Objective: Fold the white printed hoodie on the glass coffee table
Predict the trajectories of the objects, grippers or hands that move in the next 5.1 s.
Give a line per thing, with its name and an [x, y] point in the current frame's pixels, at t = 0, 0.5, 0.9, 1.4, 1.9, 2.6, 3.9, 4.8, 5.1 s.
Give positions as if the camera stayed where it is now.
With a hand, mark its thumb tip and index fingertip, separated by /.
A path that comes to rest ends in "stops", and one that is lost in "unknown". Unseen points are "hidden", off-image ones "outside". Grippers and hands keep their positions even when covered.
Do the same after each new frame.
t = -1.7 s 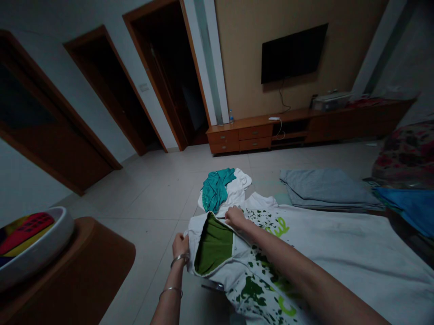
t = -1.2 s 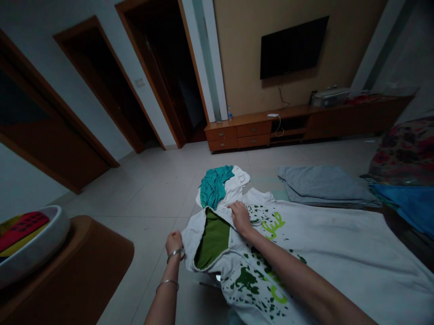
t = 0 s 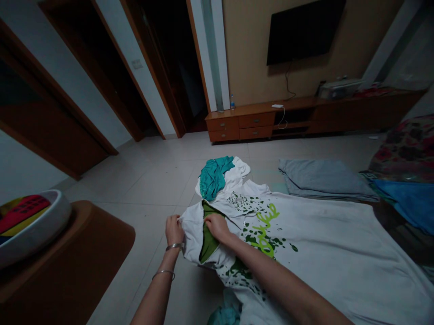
white hoodie with green print: [292, 242] [292, 241] [292, 243] [290, 246] [288, 245] [298, 255] [310, 268] [301, 264] [298, 260]
left hand: [180, 222]/[182, 217] [193, 222]/[188, 213] [199, 224]/[192, 215] [199, 224]/[193, 215] [207, 234]/[206, 222] [241, 305]/[239, 297] outside [192, 278]/[197, 257] [200, 270]/[202, 256]
right hand: [206, 223]/[203, 222] [209, 207]/[208, 207] [211, 213]/[209, 211] [208, 267]/[206, 268] [230, 227]/[229, 213] outside outside outside outside

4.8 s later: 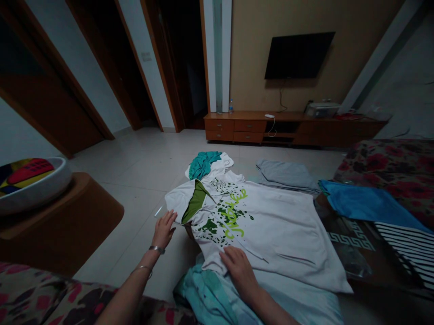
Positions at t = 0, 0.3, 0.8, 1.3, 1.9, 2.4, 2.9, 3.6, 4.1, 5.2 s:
white hoodie with green print: [251, 226] [250, 223] [250, 218] [240, 198] [234, 198] [239, 201] [238, 188] [250, 206] [241, 209] [250, 212]
left hand: [171, 227]/[177, 214] [178, 223]/[181, 215] [169, 212]/[172, 210] [184, 179]/[182, 183] [181, 185]/[180, 188] [184, 184]/[182, 183] [208, 194]/[216, 190] unknown
right hand: [228, 264]/[220, 254] [224, 259]/[216, 254] [232, 233]/[223, 233] [234, 173]/[233, 176] [236, 175]/[235, 177] [258, 177]/[259, 173] [315, 234]/[306, 226] [343, 246]/[338, 245] [340, 233]/[331, 235] [347, 234]/[342, 232]

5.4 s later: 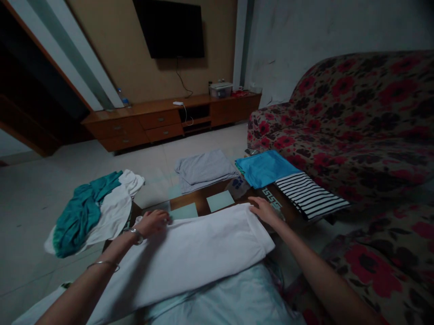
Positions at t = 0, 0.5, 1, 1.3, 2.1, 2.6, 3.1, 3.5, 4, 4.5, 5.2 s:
white hoodie with green print: [173, 255] [173, 254] [174, 253] [173, 247] [171, 238] [162, 248] [178, 250] [161, 266] [153, 264] [155, 264] [155, 259]
left hand: [159, 228]/[169, 223] [165, 226]/[165, 224] [165, 226]/[164, 223] [163, 215]/[158, 221] [233, 221]/[232, 207] [239, 225]/[230, 208] [161, 241]/[156, 228] [129, 264]/[122, 251] [127, 266]/[117, 255] [126, 267]/[113, 258] [108, 251]/[113, 248]
right hand: [252, 208]/[249, 201] [244, 206]/[239, 199] [241, 203]/[240, 201] [243, 196]/[243, 197] [255, 212]/[254, 205] [231, 207]/[229, 199] [228, 207]/[230, 202] [130, 232]/[133, 225] [129, 222]/[128, 222] [137, 217]/[141, 218] [128, 219]/[134, 217]

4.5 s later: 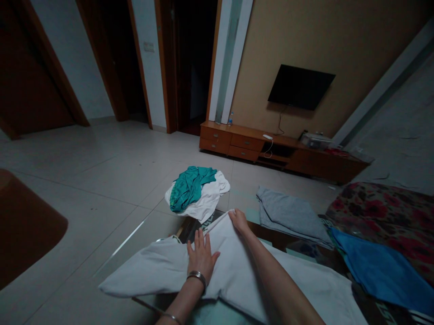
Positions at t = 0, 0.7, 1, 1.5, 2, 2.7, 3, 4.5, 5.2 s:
white hoodie with green print: [234, 271] [236, 266] [239, 266] [243, 262] [246, 264] [256, 267] [253, 266] [245, 263] [257, 272]
left hand: [215, 251]/[208, 234] [208, 226]/[209, 225] [209, 225]/[208, 224] [213, 224]/[210, 225] [213, 223]/[209, 223] [253, 233]/[251, 227] [253, 226]/[249, 223] [270, 257]/[267, 242] [260, 261]/[254, 242]
right hand: [230, 213]/[231, 216] [227, 211]/[231, 212] [245, 216]/[243, 214] [245, 218]/[247, 220] [309, 253]/[306, 253] [306, 256]/[305, 252] [263, 231]/[260, 231] [295, 268]/[295, 254] [348, 310]/[338, 288]

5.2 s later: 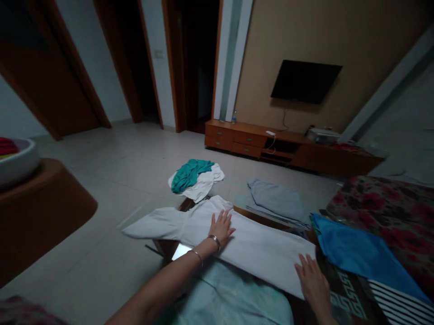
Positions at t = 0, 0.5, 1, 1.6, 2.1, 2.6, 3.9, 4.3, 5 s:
white hoodie with green print: [231, 237] [227, 247] [225, 242] [214, 238] [219, 236] [219, 244] [222, 246] [221, 247] [233, 249]
left hand: [232, 228]/[230, 215] [167, 225]/[166, 215] [136, 225]/[135, 216] [182, 218]/[188, 214] [213, 245]/[217, 228] [213, 243]/[216, 225] [201, 237]/[206, 226] [154, 218]/[152, 210] [147, 216]/[153, 212]

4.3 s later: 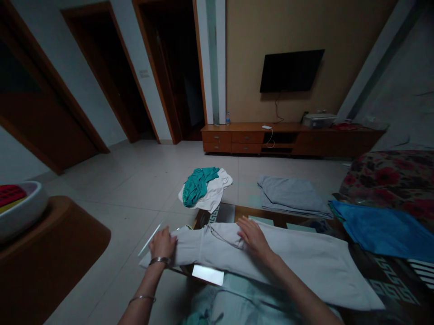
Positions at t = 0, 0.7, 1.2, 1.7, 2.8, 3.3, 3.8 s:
white hoodie with green print: [251, 255] [264, 255] [287, 259] [285, 255] [280, 253] [275, 251] [269, 251]
left hand: [176, 237]/[172, 230] [172, 238]/[176, 233] [245, 237]/[242, 228] [225, 235]/[227, 229] [240, 247]/[239, 231] [263, 232]/[258, 220] [273, 239]/[269, 226]
right hand: [239, 234]/[235, 225] [206, 253]/[203, 240] [253, 246]/[250, 235] [269, 251]/[267, 243] [260, 262]/[257, 247] [374, 276]/[389, 280] [353, 271]/[354, 271]

